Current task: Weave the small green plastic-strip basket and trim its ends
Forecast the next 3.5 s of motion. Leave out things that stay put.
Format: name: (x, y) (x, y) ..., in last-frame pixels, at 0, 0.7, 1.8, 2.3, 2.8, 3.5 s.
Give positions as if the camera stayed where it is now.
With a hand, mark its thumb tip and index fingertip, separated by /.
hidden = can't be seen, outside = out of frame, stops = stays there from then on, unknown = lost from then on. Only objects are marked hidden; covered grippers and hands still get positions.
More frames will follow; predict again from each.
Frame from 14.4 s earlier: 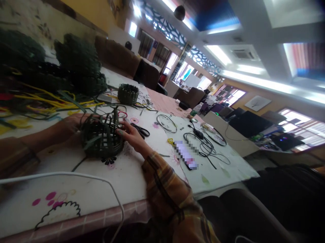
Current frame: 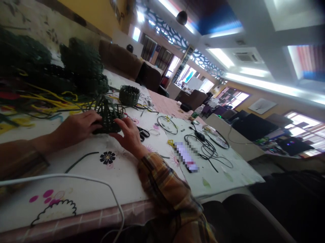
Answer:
small green woven basket with loose strip ends: (107, 119) (108, 126) (109, 128) (112, 132) (115, 134) (101, 124)
left hand: (101, 123)/(101, 122) (105, 135)/(104, 119) (101, 137)/(109, 121) unknown
right hand: (109, 133)/(113, 121) (108, 138)/(116, 122) (125, 124)/(126, 118) (126, 117)/(125, 113) (123, 117)/(131, 125) (110, 134)/(108, 130)

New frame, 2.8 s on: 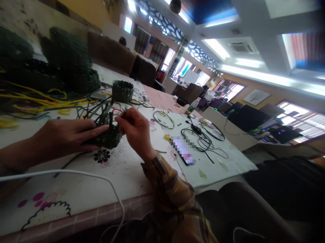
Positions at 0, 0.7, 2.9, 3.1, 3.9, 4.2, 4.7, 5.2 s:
small green woven basket with loose strip ends: (107, 132) (90, 122) (94, 136) (98, 134) (100, 132) (103, 130) (110, 126) (108, 128)
left hand: (97, 143)/(105, 127) (92, 128)/(88, 106) (105, 121)/(98, 126) (106, 112)/(102, 120) (92, 118)/(96, 122) (90, 118)/(88, 120) (89, 117)/(91, 117) (95, 124)/(95, 127)
right hand: (113, 114)/(122, 122) (101, 132)/(100, 129) (102, 132)/(109, 114) (107, 126)/(109, 114) (111, 125)/(114, 115) (111, 122)/(114, 113) (125, 117)/(123, 113) (125, 118)/(124, 114)

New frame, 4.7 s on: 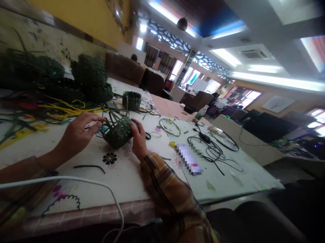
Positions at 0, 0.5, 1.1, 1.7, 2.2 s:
left hand: (102, 123)/(104, 123) (106, 129)/(106, 131) (106, 132)/(112, 125) (109, 131)/(110, 131) (107, 132)/(107, 133)

